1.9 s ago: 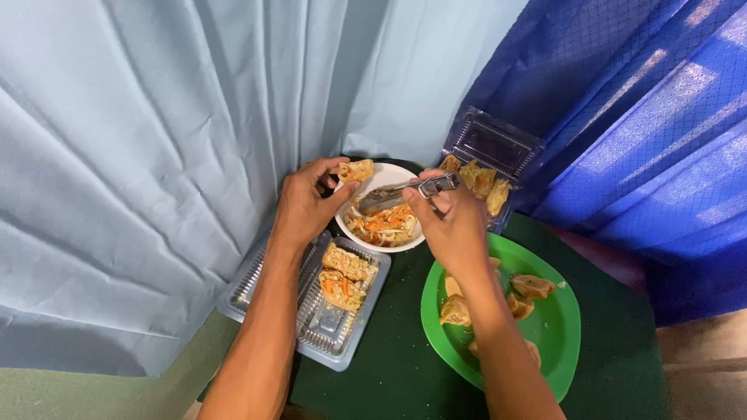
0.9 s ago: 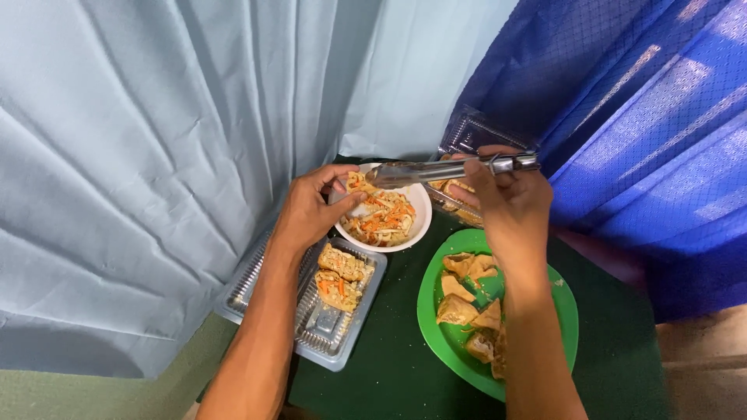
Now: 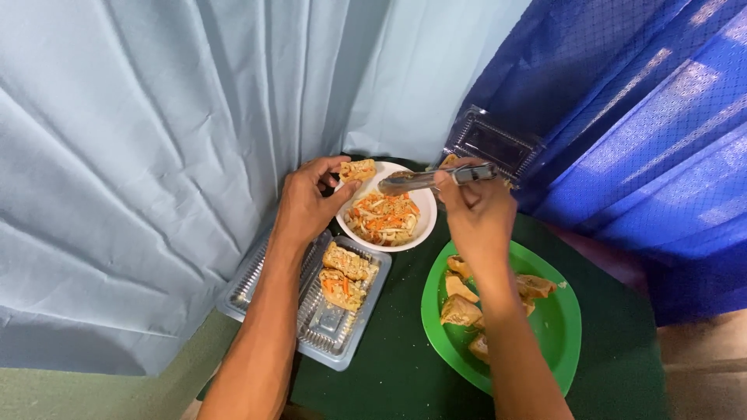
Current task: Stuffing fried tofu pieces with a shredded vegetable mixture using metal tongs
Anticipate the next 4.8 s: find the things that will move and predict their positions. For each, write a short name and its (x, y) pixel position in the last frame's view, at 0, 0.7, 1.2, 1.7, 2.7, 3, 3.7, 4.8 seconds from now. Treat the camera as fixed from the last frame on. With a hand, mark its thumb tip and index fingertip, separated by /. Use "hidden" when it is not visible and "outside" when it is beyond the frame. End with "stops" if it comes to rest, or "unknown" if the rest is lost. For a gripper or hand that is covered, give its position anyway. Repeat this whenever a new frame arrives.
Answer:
metal tongs: (434, 178) (458, 164) (438, 181) (453, 167) (466, 166) (431, 182) (411, 204) (455, 203)
right hand: (437, 179)/(446, 173) (481, 156)/(491, 150) (440, 183)/(440, 180) (470, 164)/(480, 150) (483, 162)/(496, 153) (443, 178)/(450, 174) (426, 193)/(435, 196) (457, 202)/(472, 194)

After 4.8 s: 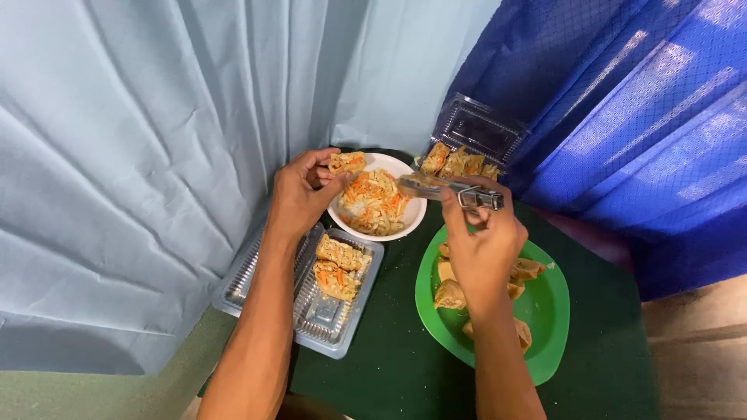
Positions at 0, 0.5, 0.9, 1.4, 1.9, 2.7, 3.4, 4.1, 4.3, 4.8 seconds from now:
metal tongs: (446, 190) (423, 193) (447, 187) (424, 195) (448, 192) (446, 190) (457, 187) (434, 194) (465, 186) (458, 184)
fried tofu piece: (347, 162) (348, 163) (347, 164) (348, 164) (350, 167) (356, 181) (349, 165) (351, 167) (355, 171) (361, 177)
left hand: (350, 180)/(339, 155) (351, 179)/(340, 155) (351, 178)/(338, 156) (352, 180)/(340, 156) (354, 182)/(342, 158) (359, 199)/(360, 165) (348, 186)/(343, 157) (352, 186)/(342, 159) (352, 191)/(344, 162) (357, 196)/(353, 166)
right hand: (448, 189)/(462, 180) (433, 191)/(439, 184) (455, 186)/(464, 183) (430, 192)/(438, 187) (465, 191)/(470, 185) (477, 203)/(485, 194) (477, 188)/(485, 179) (444, 193)/(451, 184) (489, 188)/(493, 178) (490, 186)/(500, 178)

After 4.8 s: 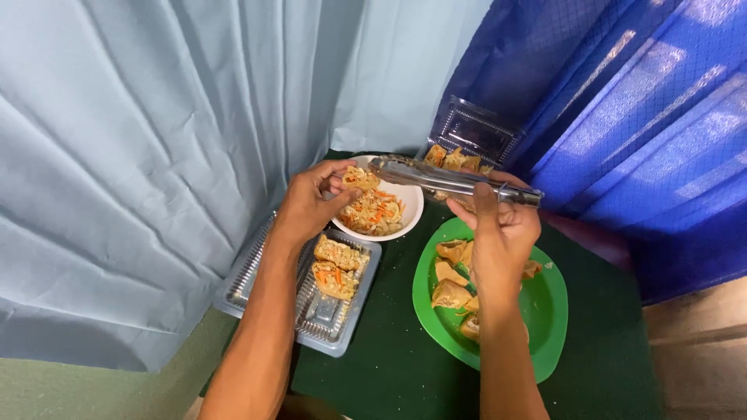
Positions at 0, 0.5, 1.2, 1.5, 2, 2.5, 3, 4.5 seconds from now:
metal tongs: (453, 182) (436, 192) (459, 185) (435, 193) (445, 190) (457, 195) (467, 194) (459, 183)
fried tofu piece: (361, 178) (358, 185) (365, 178) (361, 179) (365, 184) (372, 193) (380, 196) (368, 179)
left hand: (357, 197)/(353, 168) (357, 198)/(358, 168) (361, 198)/(357, 167) (359, 196)/(353, 171) (364, 203)/(365, 171) (368, 214)/(373, 182) (369, 215)/(373, 184) (363, 198)/(357, 164)
right hand: (483, 184)/(493, 176) (456, 192)/(461, 185) (483, 190)/(492, 178) (446, 195)/(461, 186) (478, 190)/(473, 187) (490, 191)/(487, 189) (501, 190)/(503, 186) (497, 182)/(505, 179)

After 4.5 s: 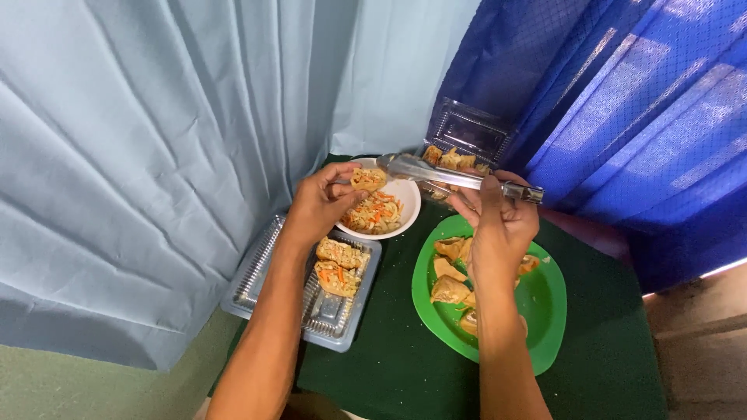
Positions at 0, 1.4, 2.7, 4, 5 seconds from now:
metal tongs: (455, 180) (422, 194) (448, 182) (458, 181) (444, 189)
fried tofu piece: (368, 180) (354, 165) (364, 180) (363, 175) (367, 189)
left hand: (364, 198)/(357, 165) (356, 177)/(338, 161) (366, 196)/(357, 167) (362, 190)/(355, 161) (366, 205)/(365, 172)
right hand: (492, 177)/(500, 174) (430, 195)/(439, 184) (482, 180)/(487, 176) (491, 182)/(501, 179) (480, 184)/(475, 185)

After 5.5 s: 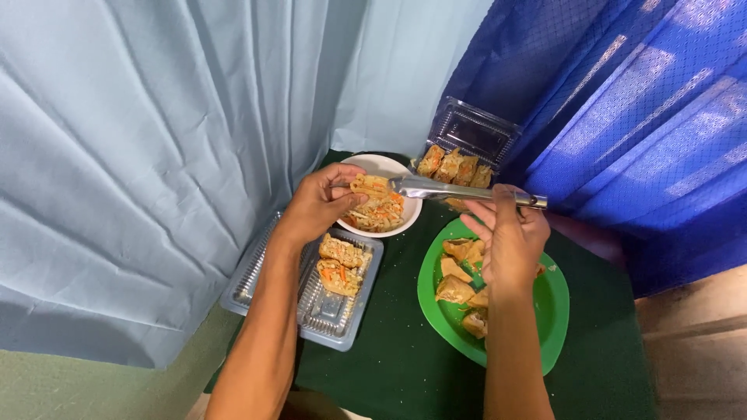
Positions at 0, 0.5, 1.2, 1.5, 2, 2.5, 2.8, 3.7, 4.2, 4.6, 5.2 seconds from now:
metal tongs: (465, 194) (421, 179) (446, 174) (444, 172) (428, 176) (424, 177) (428, 177) (415, 178) (437, 181) (442, 180) (418, 188)
fried tofu piece: (370, 186) (348, 157) (353, 175) (358, 180) (352, 186) (348, 187) (349, 189) (355, 180) (353, 179) stops
left hand: (364, 202)/(365, 172) (353, 174)/(340, 151) (348, 190)/(344, 167) (345, 195)/(351, 169) (353, 197)/(348, 172) (354, 199)/(349, 174) (354, 201)/(348, 175) (357, 196)/(345, 173) (354, 197)/(345, 171) (353, 195)/(343, 169) (351, 194)/(338, 172)
right hand: (501, 186)/(500, 188) (429, 177)/(439, 167) (463, 168)/(466, 160) (475, 168)/(484, 160) (461, 171)/(460, 172) (454, 164)/(455, 170) (463, 159)/(465, 165) (417, 180)/(430, 172) (475, 181)/(480, 181) (476, 177)/(484, 178) (425, 186)/(439, 183)

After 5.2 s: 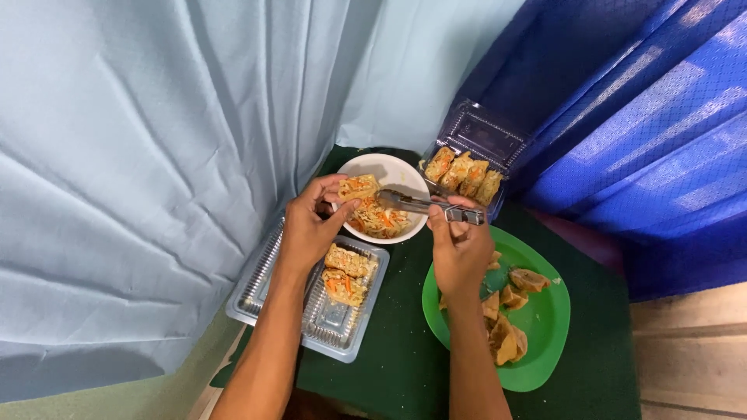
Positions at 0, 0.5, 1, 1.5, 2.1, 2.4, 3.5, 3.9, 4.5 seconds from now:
metal tongs: (428, 207) (434, 203) (458, 201) (437, 195) (438, 204) (447, 202) (457, 198) (404, 203) (442, 201)
right hand: (435, 206)/(450, 202) (444, 203)/(463, 200) (488, 202)/(496, 201) (466, 204)/(479, 200) (471, 210)/(483, 203) (484, 206)/(492, 201) (497, 202)/(507, 199) (409, 205)/(424, 191) (447, 200)/(466, 191)

